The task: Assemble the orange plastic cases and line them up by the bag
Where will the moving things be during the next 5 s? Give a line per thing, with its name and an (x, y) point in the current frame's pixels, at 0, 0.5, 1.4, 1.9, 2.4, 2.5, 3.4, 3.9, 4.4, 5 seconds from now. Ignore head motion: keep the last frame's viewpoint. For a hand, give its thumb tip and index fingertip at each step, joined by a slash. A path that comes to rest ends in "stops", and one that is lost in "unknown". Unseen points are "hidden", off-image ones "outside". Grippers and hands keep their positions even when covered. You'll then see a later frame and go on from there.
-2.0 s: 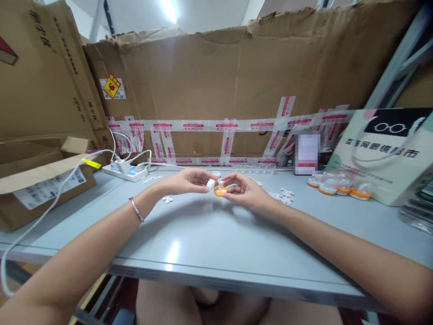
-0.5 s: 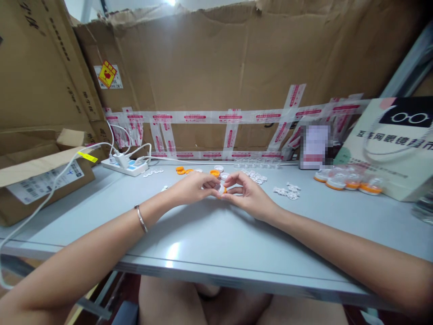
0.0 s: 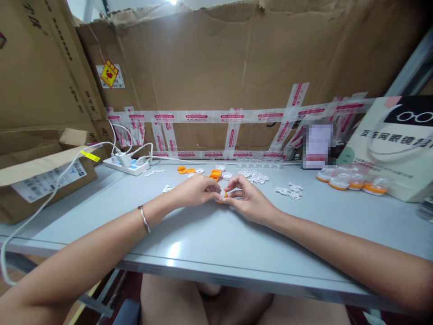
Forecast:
white lens holder frame: hidden hidden hidden hidden (233, 167) (228, 171) (221, 176) stops
small white lens basket: hidden hidden hidden hidden hidden hidden hidden (254, 178) (252, 171) (240, 172)
left hand: (223, 199)/(219, 197) (222, 202)/(223, 196) (226, 206)/(229, 193) (227, 204)/(228, 186) (232, 185)/(231, 174) (232, 180)/(230, 172) (225, 174)/(223, 177) (228, 181)/(228, 180) stops
right hand: (221, 199)/(229, 189) (222, 200)/(230, 189) (288, 176)/(290, 175) (290, 184)/(291, 184) (242, 164)/(244, 163) (236, 170)/(238, 168) (242, 176)/(241, 175) (254, 179)/(255, 180) (248, 169)/(256, 170) (243, 171)/(241, 169)

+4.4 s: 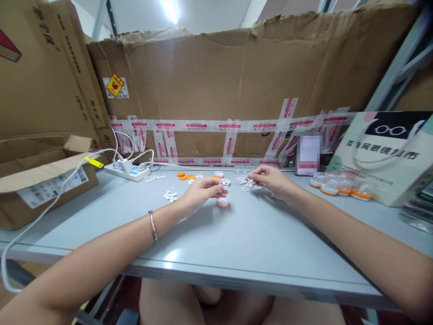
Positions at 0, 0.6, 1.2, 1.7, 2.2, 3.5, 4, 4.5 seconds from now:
small white lens basket: (249, 178) (238, 178) (239, 184) (235, 186) (229, 181) hidden hidden hidden
left hand: (227, 187)/(227, 188) (225, 187)/(228, 188) (225, 187)/(227, 188) (221, 187)/(225, 188) (225, 187)/(226, 181) stops
right hand: (246, 176)/(253, 177) (241, 177)/(239, 176) (237, 184)/(238, 181) (235, 188)/(233, 185) (233, 185)/(231, 177) (233, 191)/(226, 188) (234, 194)/(226, 195) (235, 196)/(222, 195)

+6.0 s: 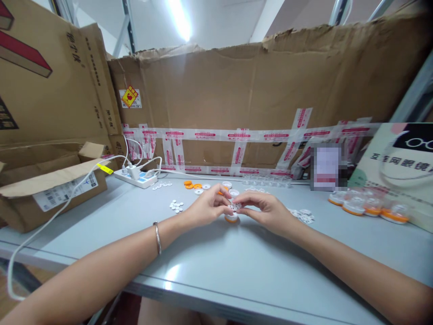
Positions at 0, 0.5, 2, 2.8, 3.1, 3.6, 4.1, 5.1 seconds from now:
white lens holder frame: (233, 207) (232, 205) (235, 203) (230, 198) (230, 199) (229, 199) (236, 197) (234, 202)
small white lens basket: hidden hidden (239, 203) hidden hidden (250, 194) (241, 197) (239, 202)
left hand: (234, 212)/(228, 199) (235, 212)/(229, 200) (233, 202)/(232, 202) stops
right hand: (238, 210)/(232, 205) (238, 210)/(234, 208) (240, 196)/(238, 205) (255, 208)/(254, 208) (255, 218)/(250, 212) (249, 200)/(245, 191) (240, 201)/(236, 195) (240, 208)/(231, 198)

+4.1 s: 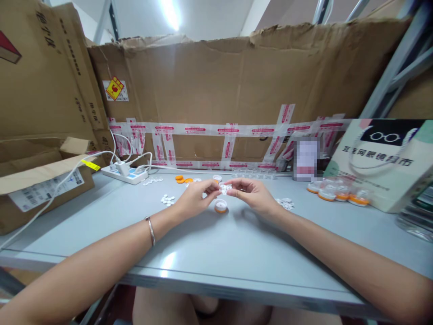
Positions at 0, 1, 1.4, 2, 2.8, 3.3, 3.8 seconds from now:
white lens holder frame: (223, 189) (222, 193) (222, 193) (222, 193) (224, 190) (222, 195) (222, 200)
left hand: (221, 193)/(221, 193) (220, 193)/(220, 194) (218, 192)/(219, 194) (219, 193)/(220, 195) (222, 197)/(221, 194) (227, 213)/(221, 207) (227, 212)/(223, 207)
right hand: (227, 192)/(224, 186) (227, 198)/(219, 189) (228, 199)/(219, 190) (226, 195)/(222, 192) (228, 191)/(226, 188) (225, 195)/(223, 196) (222, 202)/(224, 202)

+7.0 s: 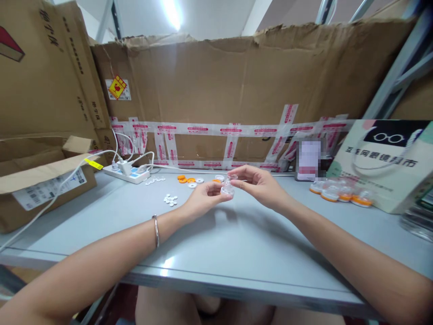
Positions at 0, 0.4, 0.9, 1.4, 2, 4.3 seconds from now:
clear dome cover: (229, 178) (227, 180) (226, 184) (227, 187) (231, 185) hidden
left hand: (233, 197)/(232, 191) (232, 195)/(233, 190) (232, 198)/(233, 194) (231, 196)/(233, 194) (236, 195)/(238, 192) (180, 163)/(181, 164)

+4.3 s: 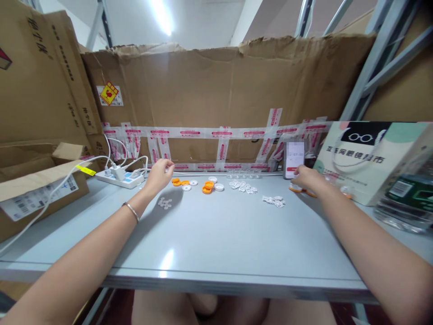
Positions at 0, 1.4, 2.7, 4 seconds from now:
small white gear: (168, 168) (208, 204) (215, 211) hidden
white plastic disc: (187, 188) (187, 188) (198, 186) (214, 211)
left hand: (173, 166)/(174, 168) (214, 207)/(217, 209) (194, 189)/(195, 192) (150, 194)/(153, 195)

